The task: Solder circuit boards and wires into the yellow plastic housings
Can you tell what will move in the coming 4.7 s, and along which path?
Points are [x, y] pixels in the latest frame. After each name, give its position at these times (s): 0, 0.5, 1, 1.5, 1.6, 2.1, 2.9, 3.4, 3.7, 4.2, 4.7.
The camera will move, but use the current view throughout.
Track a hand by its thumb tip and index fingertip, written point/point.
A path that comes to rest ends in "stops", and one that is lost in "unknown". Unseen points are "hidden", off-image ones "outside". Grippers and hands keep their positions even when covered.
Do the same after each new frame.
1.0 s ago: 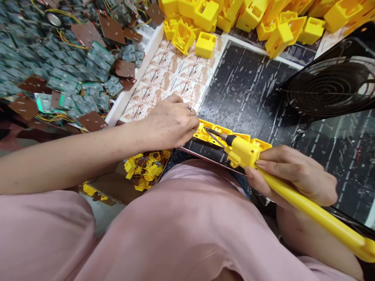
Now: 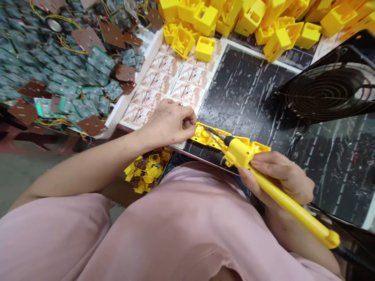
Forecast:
yellow soldering gun: [240, 154] [238, 154] [253, 148] [257, 148] [261, 148] [299, 121] [288, 130] [279, 135] [276, 133] [289, 132] [337, 153]
green circuit board with wires: hidden hidden hidden hidden hidden [231, 129] [243, 146] [235, 155] [233, 158] [241, 151] [200, 149]
left hand: [191, 125]/[190, 128] [192, 125]/[190, 129] [192, 127]/[192, 131] [181, 48]/[162, 41] [182, 46]/[164, 39] [221, 128]/[214, 132] [209, 134]/[223, 128] [229, 142]/[229, 148] [229, 149]/[221, 154] [246, 145]/[249, 148] [242, 142]/[226, 141]
right hand: [237, 164]/[249, 169] [232, 166]/[244, 174] [249, 157]/[284, 143] [255, 158]/[277, 147] [259, 155]/[282, 145] [231, 158]/[250, 142] [245, 146]/[262, 148] [238, 154]/[252, 156] [236, 154]/[253, 151] [238, 150]/[259, 151] [277, 184]/[283, 167]

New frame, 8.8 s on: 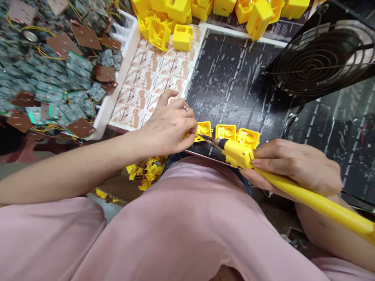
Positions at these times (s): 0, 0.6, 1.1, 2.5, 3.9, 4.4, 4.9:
yellow soldering gun: hidden hidden [309, 129] [242, 117] hidden [256, 154] hidden
yellow plastic housing: [203, 131] [203, 131] [204, 133] [176, 137] stops
yellow plastic housing: [226, 133] [226, 133] [226, 133] [214, 131] [218, 131] stops
yellow plastic housing: [248, 139] [248, 139] [248, 139] [230, 139] [240, 138] stops
left hand: [193, 128]/[187, 136] [194, 129]/[188, 135] [194, 130]/[193, 128] [138, 17]/[124, 11] [204, 122]/[204, 125] stops

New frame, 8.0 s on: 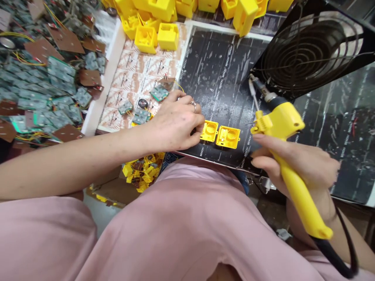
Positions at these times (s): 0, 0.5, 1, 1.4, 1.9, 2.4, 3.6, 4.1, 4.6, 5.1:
yellow soldering gun: [280, 125] [277, 102] [234, 81] [259, 87] [245, 83] hidden [243, 132] [242, 136] [251, 135] [259, 135]
yellow plastic housing: [209, 131] [203, 140] stops
yellow plastic housing: [228, 137] [238, 131] [210, 113] [210, 117] stops
green and brown circuit board: [168, 84] [167, 84] [171, 77] [174, 73] [171, 91] hidden hidden hidden hidden hidden
left hand: [198, 127]/[193, 132] [157, 80]/[161, 86] [174, 80]/[168, 83] [176, 74]/[176, 69] [162, 83]/[173, 87] [187, 80]/[192, 86] [201, 105]/[196, 112] [201, 104]/[196, 115] [201, 104]/[194, 111] [198, 106]/[197, 113]
right hand: [250, 156]/[251, 139] [236, 143]/[242, 124] [210, 125]/[209, 103] [225, 125]/[228, 106] [215, 123]/[218, 108] unknown

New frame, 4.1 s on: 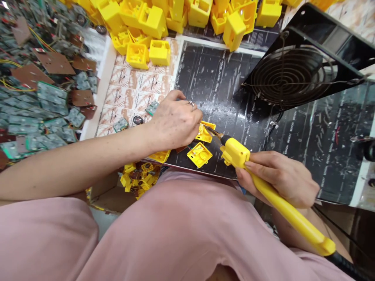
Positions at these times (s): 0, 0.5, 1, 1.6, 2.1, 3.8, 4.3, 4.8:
yellow soldering gun: [236, 153] [245, 153] [251, 154] [239, 159] [243, 161] [255, 98] [207, 64] [214, 56]
yellow plastic housing: hidden hidden hidden hidden hidden [194, 95] [207, 98] [201, 101]
left hand: [196, 119]/[192, 128] [196, 118]/[190, 123] [193, 122]/[192, 126] [194, 128]/[188, 133] [194, 129]/[188, 133] [165, 95]/[176, 93] [162, 111]/[169, 111] [173, 111]/[178, 114]
right hand: [234, 167]/[240, 172] [246, 167]/[251, 170] [248, 168]/[254, 164] [241, 171]/[250, 179] [246, 176]/[252, 182] [227, 131]/[225, 129] [201, 110]/[195, 91] [190, 108]/[196, 86]

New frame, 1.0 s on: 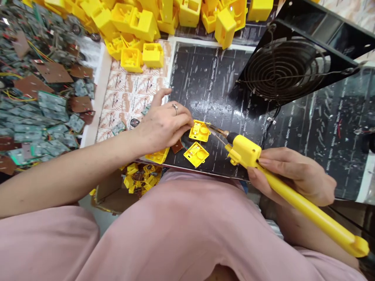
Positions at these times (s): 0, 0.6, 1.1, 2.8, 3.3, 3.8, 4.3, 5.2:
yellow soldering gun: [246, 151] [235, 157] [238, 159] [245, 94] [198, 64] [204, 55] [197, 64] [240, 134]
yellow plastic housing: hidden hidden hidden [189, 95] [202, 98] [195, 101] [192, 102] [188, 123]
green and brown circuit board: hidden hidden hidden [172, 124] [172, 124] [174, 122] [173, 123] [178, 133]
left hand: [189, 122]/[189, 127] [190, 128]/[185, 133] [190, 130]/[185, 133] [160, 97]/[171, 94] [158, 112]/[165, 113] [168, 112]/[175, 115] [169, 114]/[173, 115] [178, 114]/[180, 116]
right hand: [243, 166]/[248, 162] [237, 169]/[246, 177] [241, 174]/[248, 180] [220, 130]/[219, 128] [197, 109]/[188, 91] [185, 108]/[189, 86] [189, 115]/[187, 92] [243, 142]/[262, 123]

